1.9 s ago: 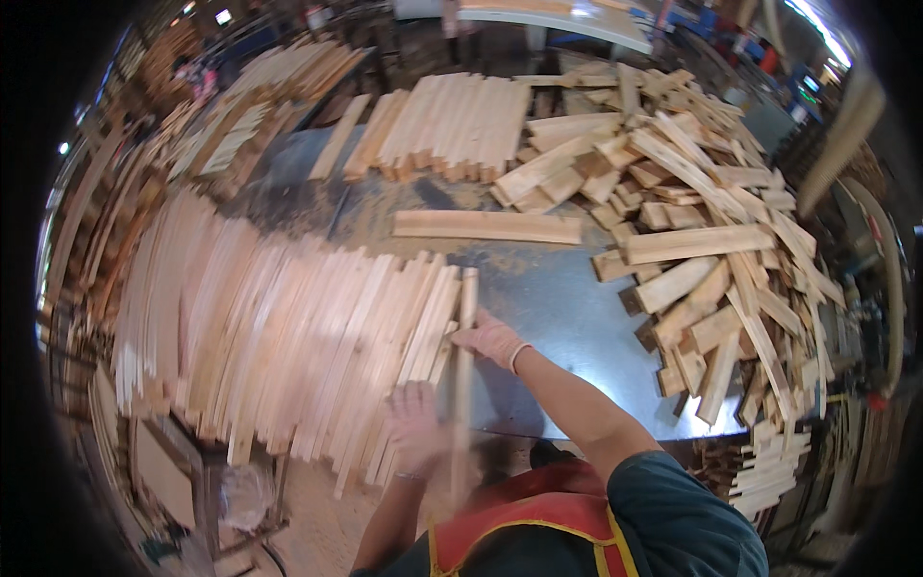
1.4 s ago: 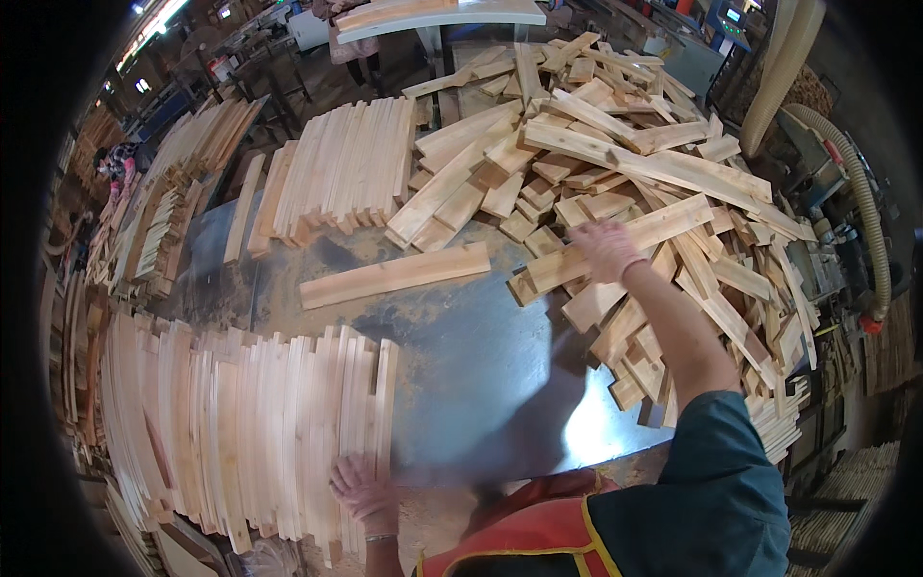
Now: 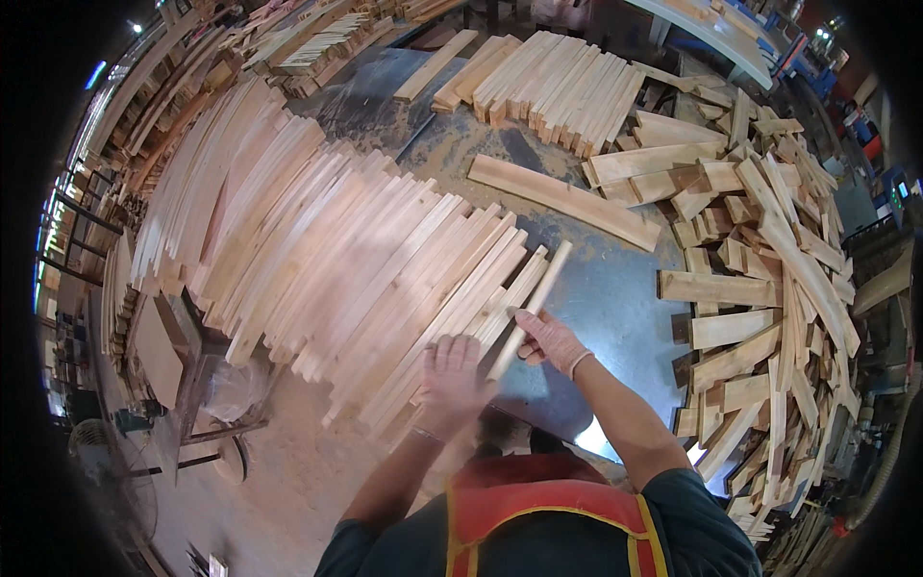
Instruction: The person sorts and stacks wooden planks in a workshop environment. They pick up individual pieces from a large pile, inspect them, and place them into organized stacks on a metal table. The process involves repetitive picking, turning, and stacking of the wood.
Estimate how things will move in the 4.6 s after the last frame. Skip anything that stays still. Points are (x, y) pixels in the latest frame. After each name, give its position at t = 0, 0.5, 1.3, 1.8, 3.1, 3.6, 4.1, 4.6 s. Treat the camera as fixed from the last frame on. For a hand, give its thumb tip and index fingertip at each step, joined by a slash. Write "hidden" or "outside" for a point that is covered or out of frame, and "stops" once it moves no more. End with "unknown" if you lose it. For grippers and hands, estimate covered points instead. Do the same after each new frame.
wide pinkish wooden plank: (565, 202) (561, 208) (516, 312) (501, 313) hidden hidden hidden hidden
tan wooden plank: (721, 288) (721, 288) (721, 288) (698, 323) (535, 336) (543, 330) hidden hidden
knotty yellowish plank: hidden hidden hidden (691, 226) (691, 226) (691, 226) (679, 295) (574, 366)
left hand: (483, 381)/(477, 342) (466, 381)/(469, 342) (497, 362)/(502, 320) (505, 371)/(507, 328) (492, 422)/(479, 389) (482, 404)/(487, 392) (480, 406)/(482, 393) (519, 406)/(509, 369)
right hand: (518, 312)/(518, 328) (599, 236)/(604, 209) (481, 422)/(482, 406) (698, 332)/(702, 307) (519, 377)/(527, 364) (774, 283)/(797, 255) (730, 336)/(740, 295) (557, 422)/(557, 414)

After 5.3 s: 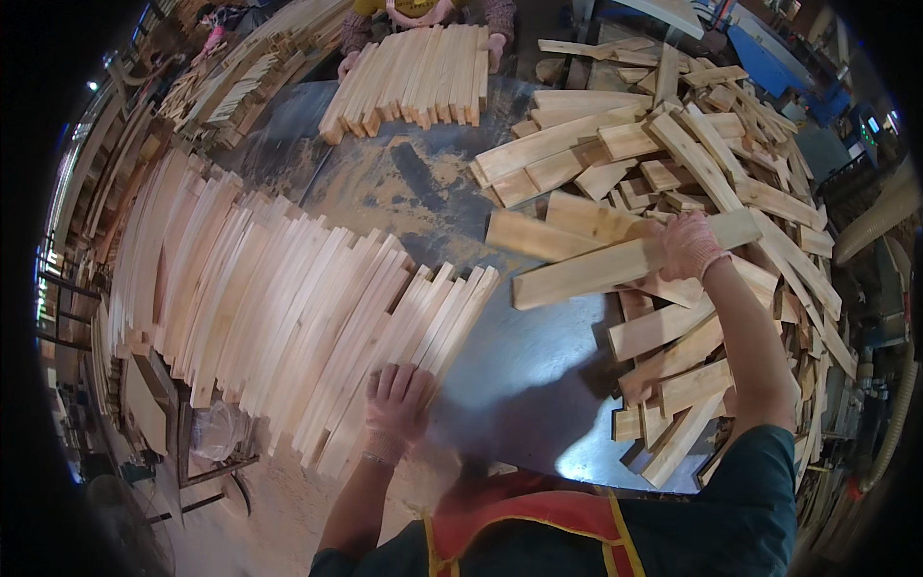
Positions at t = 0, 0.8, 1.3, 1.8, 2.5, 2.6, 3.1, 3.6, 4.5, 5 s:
wide pale wooden plank: (635, 260) (524, 409) (444, 417) (360, 339) (220, 334) (216, 346) (218, 341) hidden hidden hidden
bundle of wooden planks: hidden hidden hidden hidden (409, 389) (408, 395) (406, 401) (454, 373) (437, 377) (425, 372)
left hand: (423, 401)/(423, 375) (429, 405)/(428, 369) (404, 416)/(396, 401) (349, 381)/(340, 374) (212, 359)/(203, 344) (208, 371)/(194, 358) (313, 439)/(326, 437) (414, 388)/(380, 369) (379, 377)/(370, 331) (363, 413)/(352, 385)
right hand: (659, 285)/(652, 231) (534, 438)/(528, 429) (499, 413)/(492, 376) (640, 275)/(641, 238) (419, 412)/(437, 405) (432, 404)/(451, 384) (443, 391)/(466, 359) (479, 375)/(506, 348) (503, 401)/(499, 372) (451, 417)/(473, 405)

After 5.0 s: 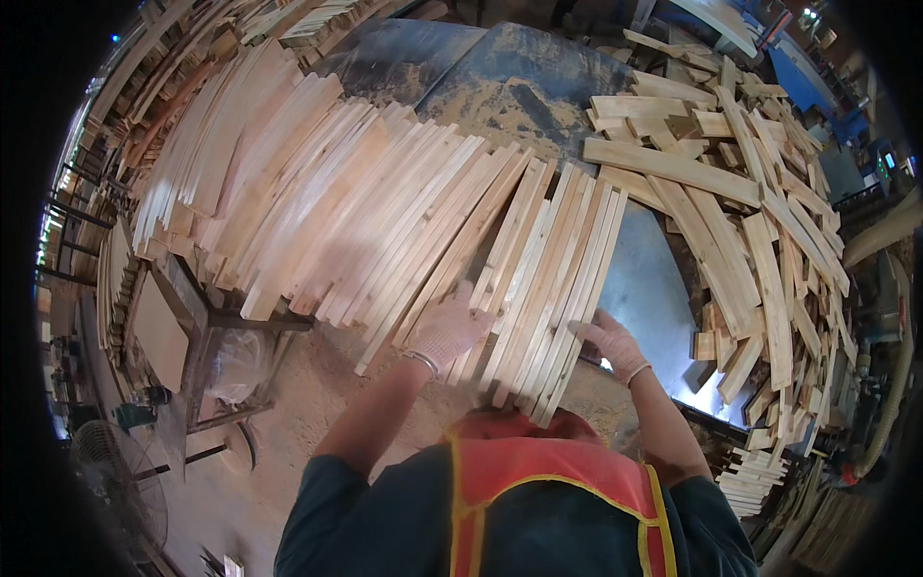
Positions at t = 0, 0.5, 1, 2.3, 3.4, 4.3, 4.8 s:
bundle of wooden planks: (545, 281) (556, 236) (502, 93) (412, 36) stops
bundle of wooden planks: hidden hidden hidden (454, 173) (444, 254) (510, 125) (484, 47)
flat wooden plank: hidden hidden (686, 122) (735, 170) hidden hidden hidden
left hand: (479, 319)/(461, 292) (501, 323)/(467, 269) (471, 89)/(472, 95) (440, 134)/(451, 99) (319, 298)/(345, 291) (463, 157)/(469, 158) (455, 58)/(440, 50)
right hand: (576, 323)/(580, 321) (576, 304)/(568, 287) (540, 80)/(539, 83) (733, 209)/(735, 185) (480, 263)/(497, 257) (543, 122)/(545, 121) (485, 46)/(486, 50)

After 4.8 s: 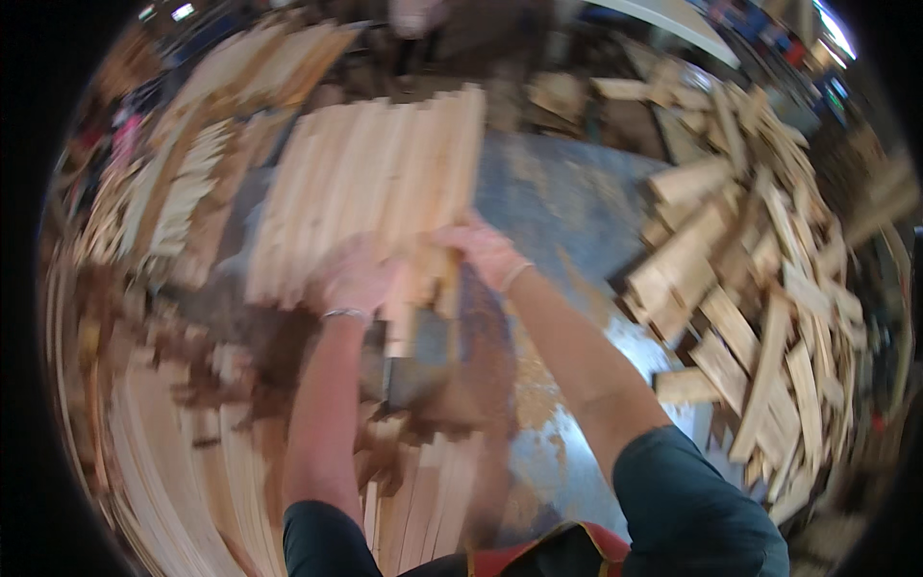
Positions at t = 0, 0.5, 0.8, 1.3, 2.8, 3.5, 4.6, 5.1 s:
bundle of wooden planks: (418, 202) (387, 205) stops
short tan wooden plank: hidden (756, 336) (596, 432) (557, 456) (453, 492) hidden hidden hidden
brownish wooden plank: hidden (739, 392) (732, 390) (631, 449) (470, 475) hidden hidden hidden
broad yellowish plank: hidden (796, 381) (796, 381) (796, 381) (706, 374) (523, 532) (490, 501) hidden
slightly curved wooden plank: hidden (465, 210) (465, 210) (465, 210) (465, 210) (465, 210) (550, 302) (704, 398)
left hand: (392, 258)/(359, 239) (519, 398)/(512, 350) (618, 462)/(598, 444) (578, 488)/(556, 475) (460, 554)/(430, 544) (495, 555)/(448, 534) (492, 560)/(475, 544) outside/(443, 553)
right hand: (437, 240)/(433, 226) (730, 386)/(763, 360) (685, 437)/(713, 385) (639, 473)/(631, 444) (677, 356)/(686, 314) (515, 495)/(524, 475) (575, 376)/(562, 366) (491, 565)/(480, 540)

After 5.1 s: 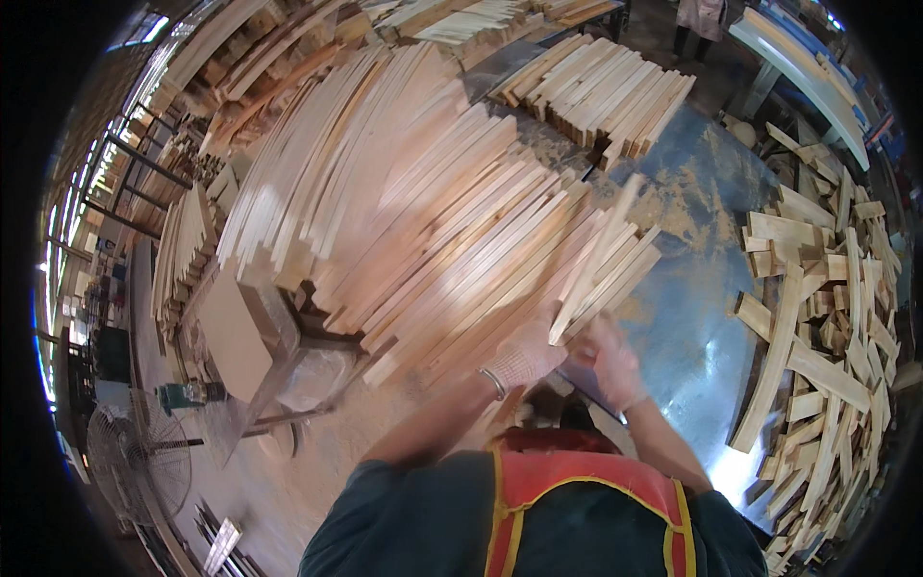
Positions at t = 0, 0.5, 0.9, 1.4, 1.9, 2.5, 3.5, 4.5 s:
slightly curved wooden plank: (770, 358) (770, 358) (770, 358) (770, 358) (750, 350) (604, 301) (666, 328) hidden
wide golden wooden plank: (594, 260) (564, 292) (484, 241) (851, 251) (872, 381) (872, 381) hidden hidden
pale wooden slat: hidden hidden hidden hidden hidden hidden (767, 383) (665, 357)
long wooden plank: hidden hidden hidden (861, 395) (861, 395) (861, 395) (843, 414) hidden
left hand: (568, 351)/(556, 303) (469, 339)/(479, 314) (448, 299)/(452, 247) (663, 374)/(666, 333) (681, 408)/(686, 379) (552, 352)/(550, 320) (712, 401)/(738, 370) (614, 384)/(617, 366)
right hand: (596, 325)/(590, 313) (554, 283)/(552, 301) (485, 297)/(482, 285) (843, 293)/(839, 278) (735, 410)/(742, 405) (736, 413)/(731, 415) (808, 407)/(807, 407) (721, 387)/(720, 374)

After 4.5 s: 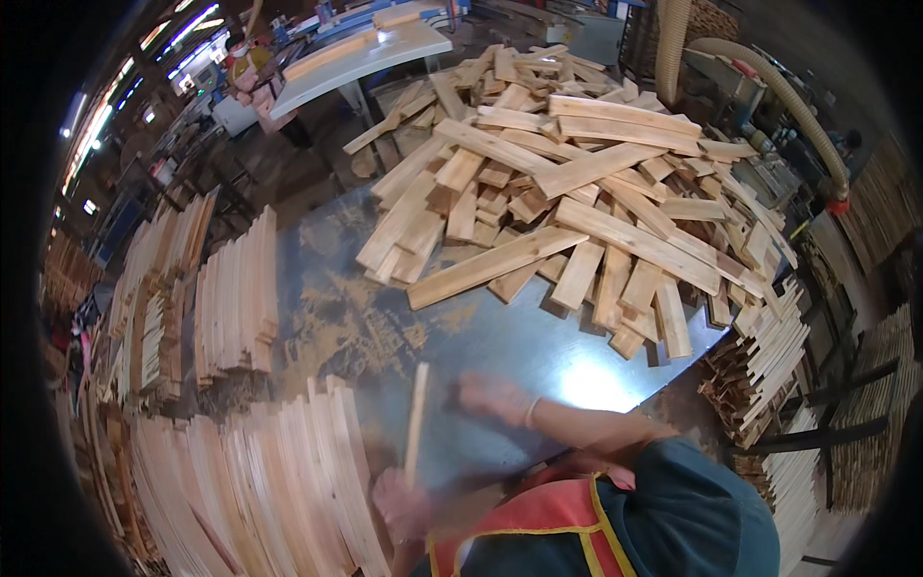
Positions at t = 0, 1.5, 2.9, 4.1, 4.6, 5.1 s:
pale wooden slat: (415, 433) (374, 450) hidden hidden hidden hidden
bowed pale plank: (637, 242) (517, 327) hidden hidden hidden hidden
knotty tan plank: (498, 265) (498, 265) (480, 379) (384, 451) hidden hidden
long wide pale plank: hidden hidden (618, 156) (635, 154) (604, 185) (499, 292)
left hand: (418, 483)/(405, 472) (396, 499)/(370, 485) (513, 416)/(484, 388) (430, 508)/(393, 494) (526, 432)/(486, 402) (516, 403)/(485, 378)
right hand: (471, 396)/(466, 385) (530, 361)/(527, 324) (634, 216)/(644, 177) (431, 435)/(421, 414) (581, 227)/(583, 221) (559, 162)/(572, 146)

